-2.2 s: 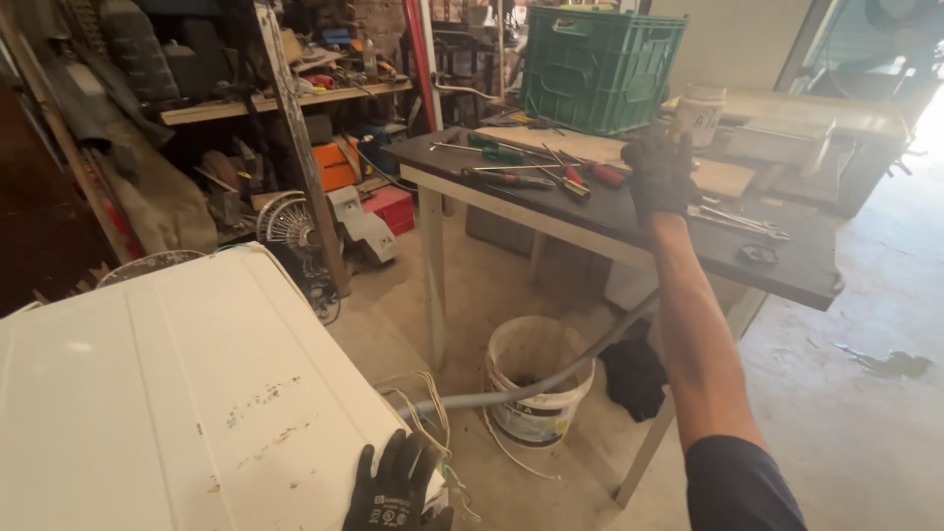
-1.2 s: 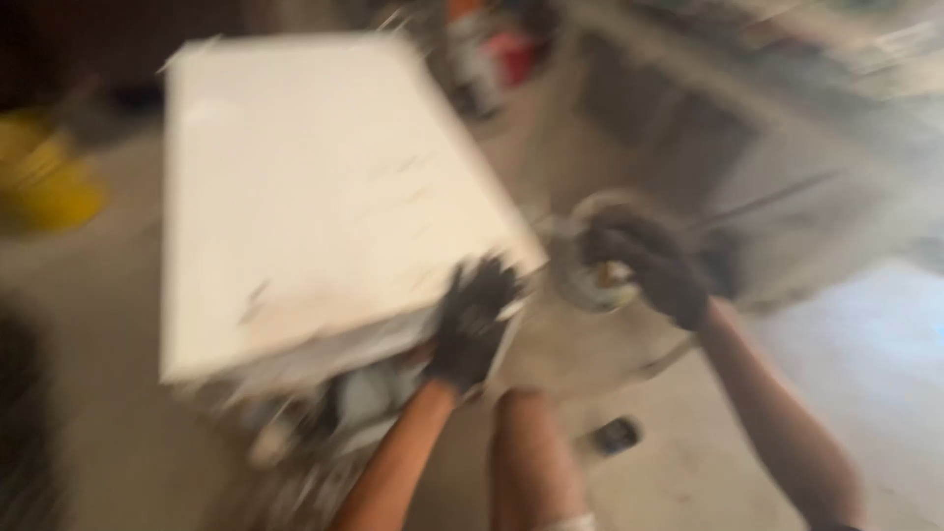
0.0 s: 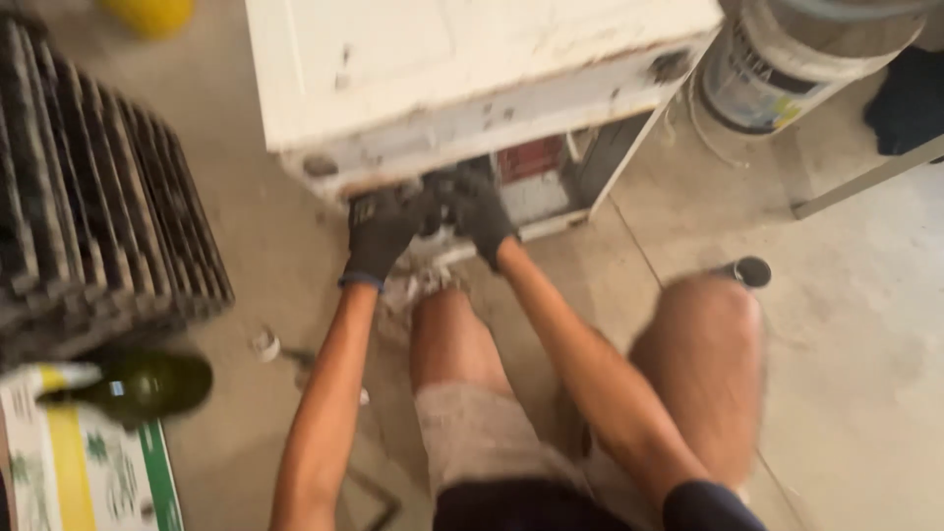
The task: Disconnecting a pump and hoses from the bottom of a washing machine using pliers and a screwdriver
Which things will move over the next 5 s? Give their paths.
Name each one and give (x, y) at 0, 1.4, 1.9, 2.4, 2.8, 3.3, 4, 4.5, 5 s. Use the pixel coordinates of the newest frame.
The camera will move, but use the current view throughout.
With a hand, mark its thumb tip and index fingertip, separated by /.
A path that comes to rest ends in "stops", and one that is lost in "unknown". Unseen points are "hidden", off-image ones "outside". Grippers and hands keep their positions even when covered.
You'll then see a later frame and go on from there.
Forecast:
white drain pump: (435, 214) (408, 184) (410, 184) (407, 177) (408, 178) (411, 175) stops
left hand: (430, 194)/(403, 210) (408, 191)/(397, 165) (426, 190)/(400, 186) (412, 192)/(397, 194) (414, 187)/(406, 173) (429, 191)/(407, 157) (426, 190)/(405, 163) (411, 214)/(418, 201) (436, 196)/(407, 159)
right hand: (442, 187)/(439, 178) (431, 185)/(425, 166) (438, 180)/(429, 158) (431, 172)/(419, 151) (438, 171)/(428, 151) (435, 180)/(429, 163) (432, 182)/(424, 169) (427, 194)/(421, 188) (444, 185)/(438, 170)

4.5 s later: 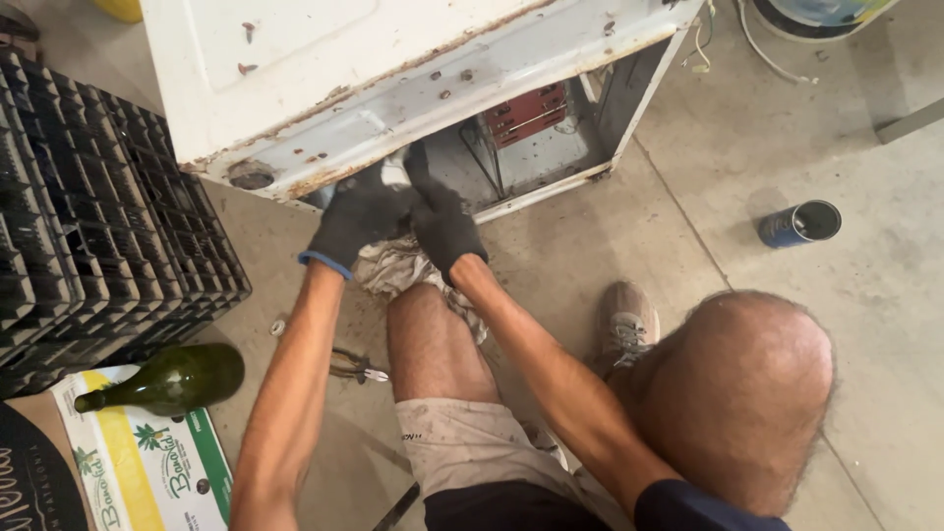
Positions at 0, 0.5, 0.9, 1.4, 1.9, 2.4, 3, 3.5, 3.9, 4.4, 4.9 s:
small yellow-handled screwdriver: hidden (425, 184) hidden hidden hidden hidden hidden hidden (433, 183) (436, 202) (441, 202)
white drain pump: (394, 178) (398, 175) (394, 177) (391, 173) (391, 168) (389, 174) (391, 172) (390, 172) (397, 178) (406, 205) (394, 194)
left hand: (401, 218)/(406, 203) (423, 198)/(387, 158) (410, 196)/(392, 167) (408, 190)/(388, 157) (407, 182)/(390, 164) (404, 193)/(387, 167) (405, 187)/(386, 171) (390, 190)/(396, 180) (419, 187)/(394, 150) (390, 176)/(392, 156) (384, 161)/(386, 152)
right hand: (408, 201)/(404, 192) (422, 193)/(416, 174) (410, 200)/(404, 182) (413, 197)/(404, 173) (409, 190)/(399, 170) (409, 198)/(399, 180) (415, 201)/(405, 164) (412, 201)/(402, 165) (426, 193)/(421, 173) (432, 206)/(426, 199) (437, 207)/(429, 204)

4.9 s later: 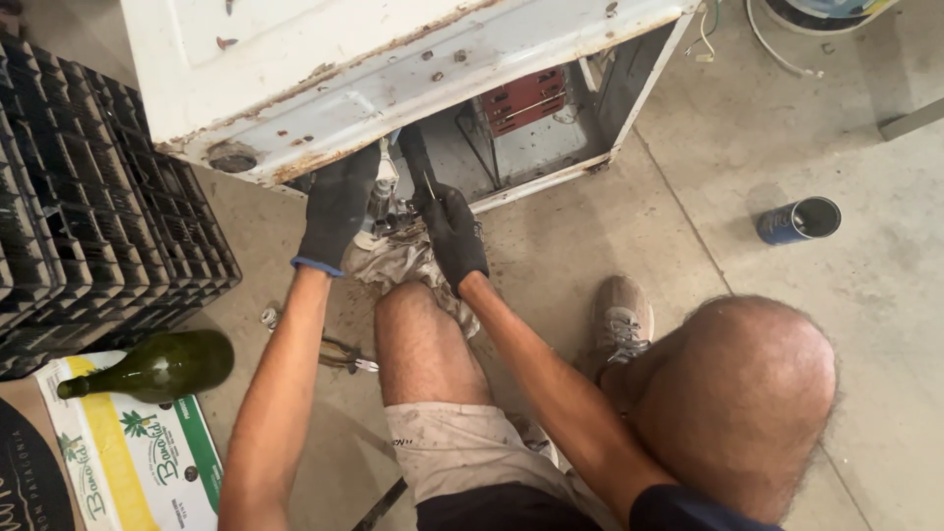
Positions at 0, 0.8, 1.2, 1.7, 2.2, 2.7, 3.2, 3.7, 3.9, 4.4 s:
small yellow-handled screwdriver: (432, 193) (534, 292) (564, 320) hidden hidden hidden hidden (504, 291) stops
pliers with yellow and black handles: (344, 357) (344, 357) (344, 357) (344, 357) (344, 357) (370, 365) (366, 366) (348, 354) (360, 362) (401, 327)
white drain pump: (382, 186) (382, 182) (368, 189) (370, 205) stops
round white filter cap: (271, 317) (271, 317) (271, 317) (271, 317) (271, 317) (271, 317) (294, 304) (326, 284) stops
thin black-handled screwdriver: hidden (306, 334) (306, 334) (306, 334) (306, 334) (300, 336) (315, 327) (351, 297) stops
left hand: (371, 151)/(374, 142) (360, 191)/(352, 168) (353, 208)/(341, 180) (383, 278)/(370, 266) (415, 369)/(424, 363) (354, 324)/(334, 319) (337, 329)/(348, 334) (379, 349)/(368, 362) (367, 363)/(372, 378) (405, 321)/(394, 319)
right hand: (427, 199)/(419, 196) (471, 221)/(475, 221) (548, 301)/(555, 298) (556, 306)/(563, 312) (555, 264)/(566, 261) (577, 211)/(577, 195) (648, 239)/(644, 222) (579, 259)/(567, 235) (546, 267)/(549, 241) (462, 336)/(446, 276)

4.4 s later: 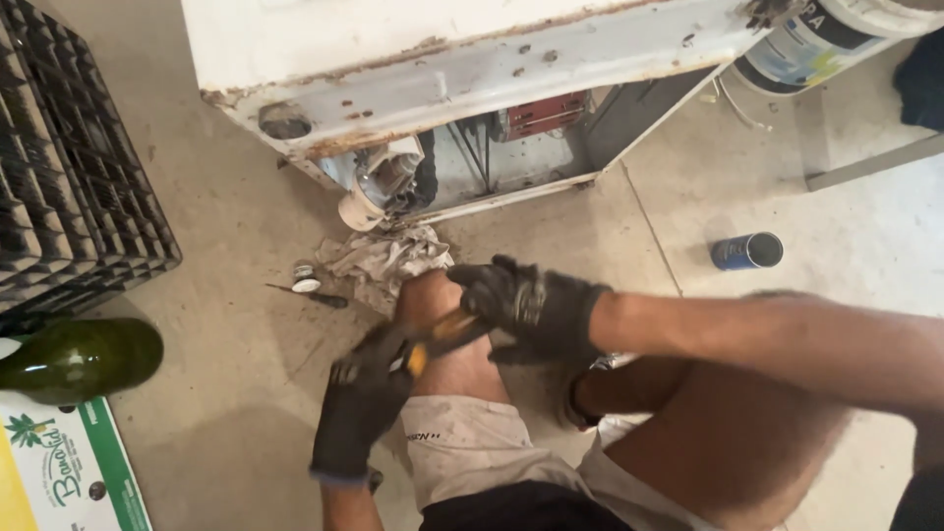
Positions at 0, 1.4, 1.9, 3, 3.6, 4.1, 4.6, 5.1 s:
pliers with yellow and black handles: (431, 344) (488, 145) stops
left hand: (420, 337)/(405, 334) (422, 201)/(369, 147) (423, 201)/(366, 149) (408, 200)/(366, 155) (413, 197)/(364, 156) (414, 197)/(368, 165) stops
right hand: (485, 354)/(473, 290) (521, 141)/(520, 120) (522, 138)/(517, 122) (531, 130)/(531, 126) (491, 151)/(522, 116) (507, 138)/(521, 132) (496, 141)/(506, 132) (500, 153)/(503, 127)

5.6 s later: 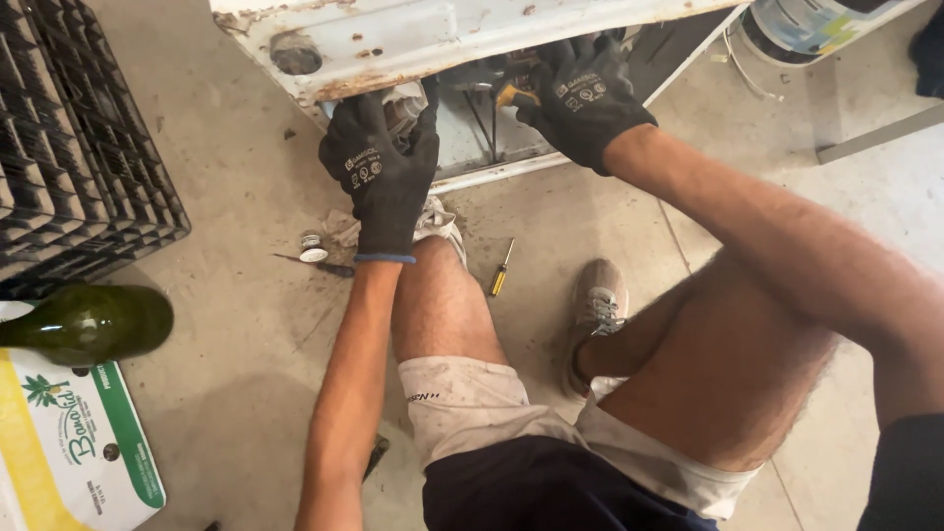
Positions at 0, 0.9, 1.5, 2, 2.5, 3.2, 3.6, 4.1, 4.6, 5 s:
pliers with yellow and black handles: (510, 86) (563, 190) (538, 165) (587, 213) (632, 232) stops
white drain pump: (404, 115) (397, 115) (404, 112) (404, 108) (405, 106) (414, 97) (417, 103) (427, 126) (377, 130) (365, 136)
left hand: (428, 125)/(369, 89) (430, 121)/(378, 92) (414, 117)/(385, 85) (428, 122)/(386, 74) (442, 104)/(386, 79) (440, 106)/(400, 93) (449, 104)/(393, 87) (455, 129)/(401, 87) (351, 150)/(349, 129) (331, 187)/(319, 173)
right hand: (521, 108)/(536, 71) (564, 199)/(592, 207) (561, 184)/(544, 172) (587, 237)/(599, 222) (586, 193)/(566, 183) (432, 79)/(442, 81) (446, 86)/(445, 73) (453, 95)/(455, 108) (489, 179)/(486, 167) (466, 166)/(463, 133)

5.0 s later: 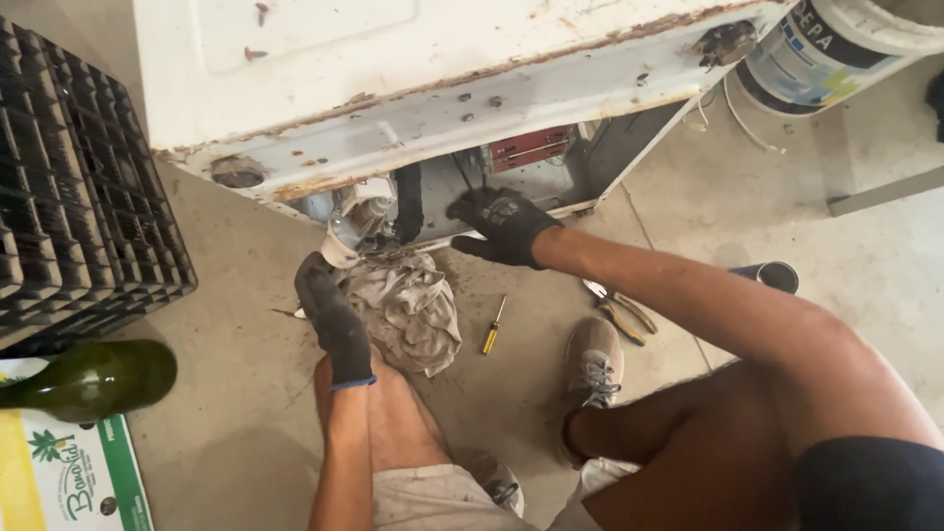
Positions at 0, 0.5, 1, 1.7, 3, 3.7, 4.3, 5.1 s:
white drain pump: (360, 218) (359, 217) (354, 214) (301, 231) (378, 205) (382, 215) (373, 210) (383, 224)
black corrugated hose: (409, 204) (409, 195) (406, 184) (377, 200) (420, 210) (439, 197) (421, 204) hidden
left hand: (326, 268)/(317, 253) (326, 242)/(334, 225) (357, 223)/(345, 219) (272, 236)/(297, 218) (358, 240)/(359, 214) (376, 224)/(377, 205) (357, 242)/(357, 222) (391, 296)/(373, 287)
right hand: (454, 246)/(453, 212) (403, 238)/(410, 221) (404, 240)/(403, 226) (441, 231)/(445, 223) (407, 187)/(399, 170) (426, 173)/(422, 177) (386, 172)/(386, 179) (359, 242)/(364, 191)

